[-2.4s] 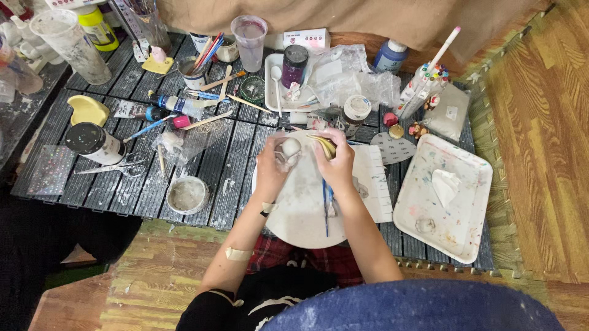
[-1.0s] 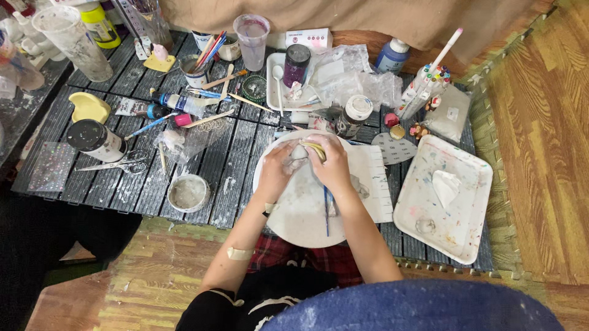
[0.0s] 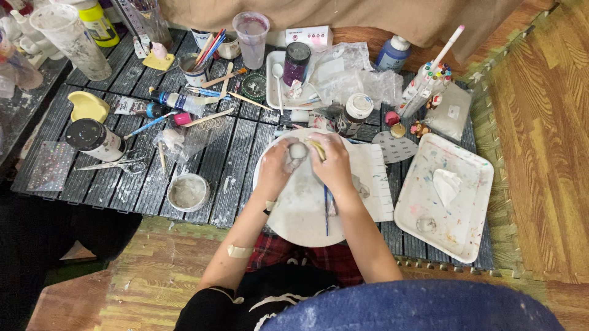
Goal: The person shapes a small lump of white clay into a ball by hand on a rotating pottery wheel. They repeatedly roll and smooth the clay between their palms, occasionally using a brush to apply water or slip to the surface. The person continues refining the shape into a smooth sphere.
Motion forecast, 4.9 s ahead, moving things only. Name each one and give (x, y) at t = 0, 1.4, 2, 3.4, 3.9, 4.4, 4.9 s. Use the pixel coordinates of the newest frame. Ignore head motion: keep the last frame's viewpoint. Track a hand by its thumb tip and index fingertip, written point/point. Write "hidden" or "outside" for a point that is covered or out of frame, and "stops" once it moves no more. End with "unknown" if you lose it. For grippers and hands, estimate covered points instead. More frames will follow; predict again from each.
small white clay ball: (298, 151) (286, 141) (295, 150) (293, 145) (303, 145) stops
yellow sponge: (318, 150) (306, 164) (317, 147) (312, 155) (313, 165) (312, 157) (313, 156)
left hand: (302, 158)/(296, 141) (293, 150)/(279, 132) (302, 159)/(293, 136) (300, 151)/(289, 138) (305, 155)/(288, 126) (305, 156)/(300, 137) (294, 154)/(296, 137)
right hand: (311, 145)/(311, 136) (295, 174)/(301, 140) (309, 148)/(317, 131) (304, 157)/(304, 131) stops

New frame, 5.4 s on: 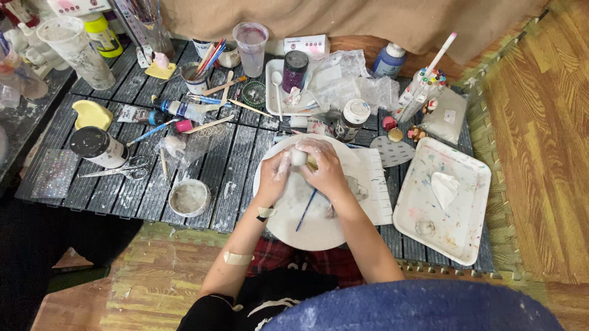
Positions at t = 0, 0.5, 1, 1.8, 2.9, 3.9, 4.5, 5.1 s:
small white clay ball: (298, 156) (299, 153) (296, 153) (304, 157) hidden (309, 166) (306, 168) (303, 170)
yellow sponge: (310, 164) (313, 161) (310, 164) (292, 155) stops
left hand: (289, 155)/(296, 149) (294, 159)/(299, 146) (302, 165)/(299, 148) (308, 169)/(296, 150) (279, 139)/(317, 122) (272, 138)/(313, 118) (276, 138)/(325, 127) (269, 135)/(317, 128)
right hand: (299, 163)/(301, 146) (297, 163)/(304, 142) (298, 164)/(298, 144) (300, 159)/(300, 130) (306, 151)/(297, 125) (305, 160)/(314, 127) (279, 174)/(283, 142) (316, 161)/(320, 132)

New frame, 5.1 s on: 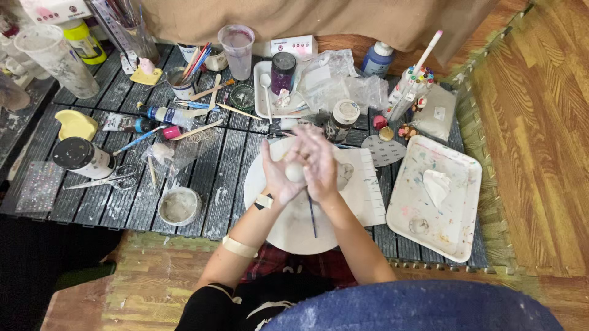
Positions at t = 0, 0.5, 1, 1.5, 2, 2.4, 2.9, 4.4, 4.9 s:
small white clay ball: (294, 171) (292, 164) (277, 162) (252, 173) (267, 156) (274, 146) (282, 148) (284, 147) (287, 147)
yellow sponge: (282, 157) (282, 157) (282, 157) (291, 163) (287, 157) (281, 157) (302, 147) (297, 161) (299, 167)
left hand: (260, 136)/(308, 129) (252, 136)/(299, 120) (235, 141)/(277, 119) (218, 151)/(253, 135) (236, 132)/(272, 116) (246, 126)/(279, 109) (251, 124)/(289, 112) (245, 126)/(282, 104) (270, 118)/(300, 110)
right hand: (307, 161)/(310, 132) (278, 168)/(283, 152) (296, 149)/(297, 129) (292, 168)/(292, 146) (286, 156)/(286, 142) (282, 159)/(271, 146) (298, 143)/(301, 132) (280, 159)/(289, 135) (287, 158)/(290, 132)

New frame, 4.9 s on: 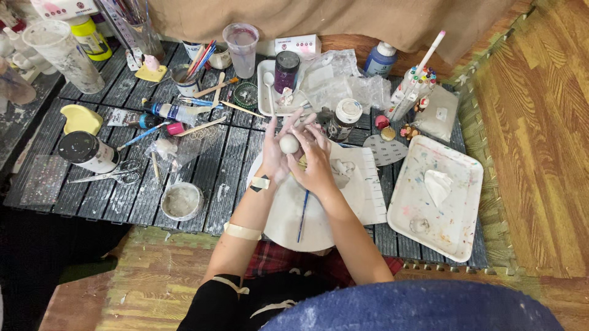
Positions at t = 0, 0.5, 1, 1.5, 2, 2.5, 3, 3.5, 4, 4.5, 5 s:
small white clay ball: (289, 144) (286, 152) (288, 152) (289, 153) (291, 154) (296, 151) (302, 145) (297, 146) (294, 143) (294, 150) (296, 152)
yellow sponge: (302, 163) (310, 176) stops
left hand: (273, 116)/(303, 108) (261, 114)/(306, 106) (256, 130)/(290, 108) (259, 126)/(299, 109) (264, 126)/(306, 117) (260, 124)/(304, 107) (273, 120)/(313, 116) (266, 122)/(311, 115) (254, 124)/(294, 103) (259, 124)/(300, 107) (265, 125)/(302, 111)
right hand: (289, 156)/(293, 129) (284, 163)/(284, 136) (279, 138)/(277, 116) (283, 141)/(276, 121) (299, 143)/(305, 119) (279, 151)/(285, 133) (286, 146)/(291, 129) (287, 149)/(306, 110) (284, 149)/(288, 125) (289, 152)/(287, 136) (287, 134)/(282, 115)

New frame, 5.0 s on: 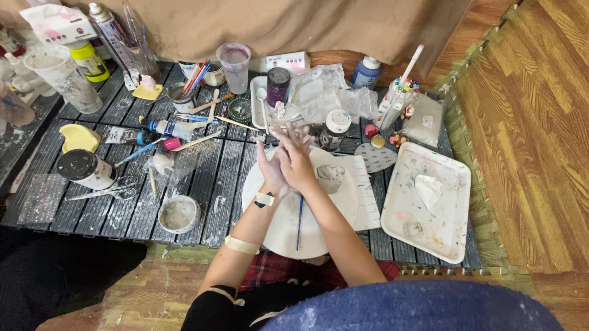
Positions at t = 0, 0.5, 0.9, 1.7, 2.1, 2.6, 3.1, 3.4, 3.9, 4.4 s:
left hand: (257, 140)/(292, 126) (258, 139)/(295, 124) (257, 138)/(295, 125) (260, 138)/(298, 130) (256, 142)/(294, 136) (246, 142)/(292, 123) (256, 155)/(286, 132) (251, 141)/(294, 126) (248, 145)/(290, 124) (243, 139)/(290, 120)
right hand: (278, 148)/(273, 130) (274, 157)/(275, 135) (277, 164)/(291, 131) (276, 156)/(271, 139) (290, 154)/(297, 129) (281, 164)/(303, 125) (273, 158)/(278, 126) (284, 174)/(298, 126) (275, 156)/(288, 128) (297, 149)/(313, 121)

